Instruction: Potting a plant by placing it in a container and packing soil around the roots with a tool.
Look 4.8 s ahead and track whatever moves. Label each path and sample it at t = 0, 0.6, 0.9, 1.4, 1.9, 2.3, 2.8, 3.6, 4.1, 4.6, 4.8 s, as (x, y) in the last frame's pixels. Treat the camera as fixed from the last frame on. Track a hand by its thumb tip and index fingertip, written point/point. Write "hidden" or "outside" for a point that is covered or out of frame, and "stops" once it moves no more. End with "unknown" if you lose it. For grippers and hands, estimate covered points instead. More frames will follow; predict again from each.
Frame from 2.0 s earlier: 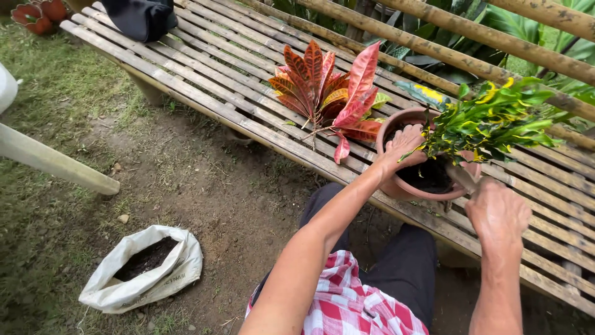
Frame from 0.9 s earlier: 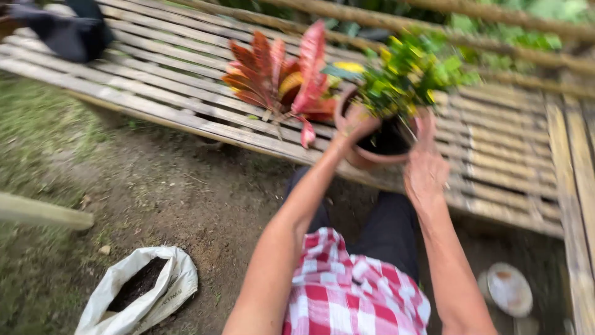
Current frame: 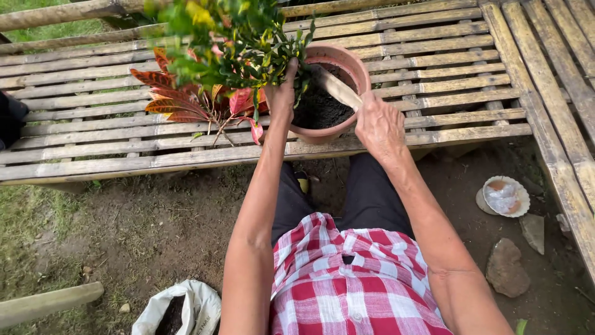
green and yellow leafy cuttings: (237, 45) (221, 51) (228, 44) (241, 41) (259, 58) (286, 58) stops
flat bamboo stick: (348, 96) (353, 87) (348, 90) (339, 104) (356, 91) (364, 92) (371, 91) (379, 95) (375, 101) (359, 107) (359, 105)
left hand: (295, 63)/(278, 61) (290, 59)/(274, 62) (289, 64)/(281, 65) (258, 60)/(249, 66) (252, 76)/(240, 71) (280, 72)/(282, 64) (335, 96)/(336, 81) (246, 100)/(242, 98) (317, 88)/(310, 86) (337, 104)/(314, 81) (323, 96)/(317, 76)
right hand: (364, 104)/(368, 103) (373, 101)/(373, 106) (364, 104)/(365, 103) (356, 115)/(358, 114) (361, 95)/(369, 92) (379, 88)/(385, 95) (388, 91)/(393, 98) (388, 86)/(387, 83) (387, 100)/(384, 104) (364, 113)/(366, 109) (363, 105)/(365, 102)

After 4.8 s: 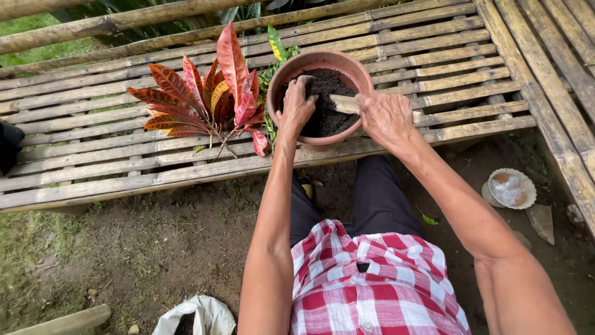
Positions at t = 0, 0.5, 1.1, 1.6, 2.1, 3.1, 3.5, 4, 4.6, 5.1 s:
flat bamboo stick: (355, 106) (385, 93) (359, 122) (376, 114) (372, 96) (382, 98) (367, 76) (359, 77) (362, 101) (352, 74)
left hand: (318, 99)/(310, 80) (302, 87)/(299, 83) (331, 100)/(311, 86) (313, 94)/(313, 81) (307, 98)/(303, 85) (320, 100)/(321, 92) (301, 102)/(298, 80) (300, 93)/(296, 86) (323, 96)/(316, 95) (310, 102)/(315, 91)
right hand: (359, 106)/(361, 103) (403, 80)/(409, 92) (364, 124)/(353, 119) (390, 120)/(388, 105) (378, 89)/(375, 76) (389, 96)/(393, 97) (366, 74)/(371, 63) (348, 76)/(369, 78) (356, 102)/(375, 101) (357, 73)/(364, 64)

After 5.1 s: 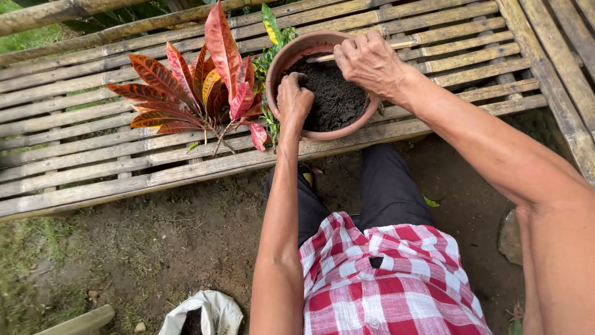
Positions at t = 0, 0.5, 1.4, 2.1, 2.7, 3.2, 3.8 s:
flat bamboo stick: (342, 56) (374, 72) (374, 90) (365, 84) (389, 85) (377, 96) (369, 96)
left hand: (299, 89)/(305, 76) (318, 77)/(307, 77) (341, 107)/(318, 75) (296, 90)/(297, 67) (291, 84)/(300, 64) (291, 74)/(296, 67) (320, 126)/(316, 106)
right hand: (348, 55)/(355, 45) (375, 77)/(389, 72) (371, 97)/(392, 94) (366, 87)/(373, 77) (400, 83)/(384, 72) (378, 104)/(375, 99) (369, 105)/(369, 97)

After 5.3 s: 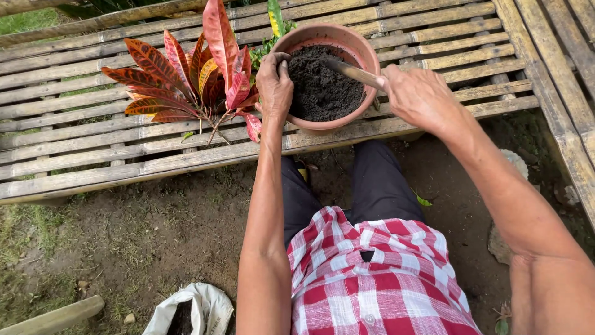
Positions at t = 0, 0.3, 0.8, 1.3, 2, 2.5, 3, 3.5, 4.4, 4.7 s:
flat bamboo stick: (370, 79) (370, 86) (374, 98) (342, 114) (361, 90) (364, 87) (367, 83) (368, 71) (377, 92) (378, 88)
left hand: (282, 62)/(285, 56) (282, 62)/(284, 56) (252, 55)/(278, 49) (251, 59)/(276, 45) (272, 59)/(278, 50) (276, 62)/(282, 52) (274, 62)/(281, 52) (276, 63)/(282, 55) (318, 102)/(315, 99) (310, 89)/(317, 84)
right hand: (386, 81)/(394, 90) (385, 87)/(391, 90) (373, 97)/(400, 91) (347, 112)/(354, 117) (372, 88)/(378, 96) (369, 82)/(382, 90) (372, 88)/(383, 93) (365, 83)/(380, 79) (383, 90)/(404, 101) (390, 87)/(402, 91)

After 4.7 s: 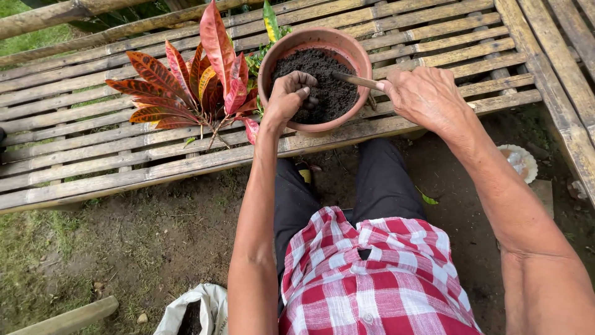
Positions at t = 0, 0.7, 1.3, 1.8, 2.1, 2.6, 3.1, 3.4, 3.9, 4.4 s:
flat bamboo stick: (374, 85) (371, 93) (349, 115) (320, 115) (327, 95) (363, 73) (331, 37) (335, 53) (343, 43) (333, 44)
left hand: (308, 89)/(315, 83) (315, 79)/(316, 73) (282, 49)/(285, 59) (242, 57)/(273, 57) (244, 56)/(272, 56) (268, 57)/(273, 53) (278, 60)/(281, 54) (315, 103)/(300, 92) (298, 70)/(293, 77) (251, 61)/(267, 65)
right hand: (385, 84)/(398, 87) (379, 90)/(392, 97) (349, 112)/(358, 113) (325, 117)/(329, 118) (339, 96)/(345, 97) (366, 77)/(379, 65) (333, 33)/(334, 28) (345, 50)/(342, 44) (351, 48)/(353, 40) (322, 57)/(334, 57)

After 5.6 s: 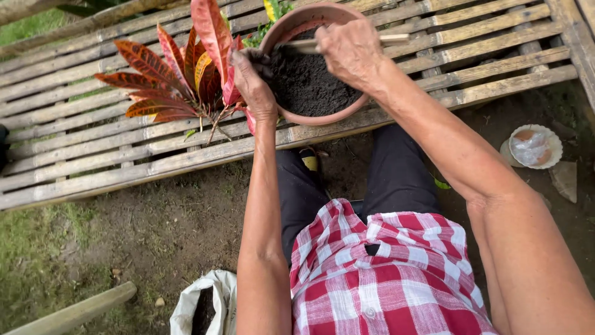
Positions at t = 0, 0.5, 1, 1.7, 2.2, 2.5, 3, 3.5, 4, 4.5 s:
flat bamboo stick: (325, 45) (345, 63) (326, 50) (326, 30) (379, 57) (378, 30) (382, 50) (382, 56) (361, 73) (370, 53)
left hand: (234, 54)/(262, 54) (231, 51)/(260, 56) (235, 51)/(263, 56) (243, 51)/(264, 54) (246, 52)/(267, 55) (246, 50)/(266, 54) (248, 51)/(268, 55) stops
right hand: (331, 25)/(335, 43) (341, 70)/(359, 63) (329, 41)/(338, 49) (341, 28)/(322, 13) (392, 61)/(408, 58) (379, 33)/(384, 11) (378, 71)/(394, 52) (371, 66)/(383, 58) (378, 82)/(365, 52) (376, 62)/(376, 29)

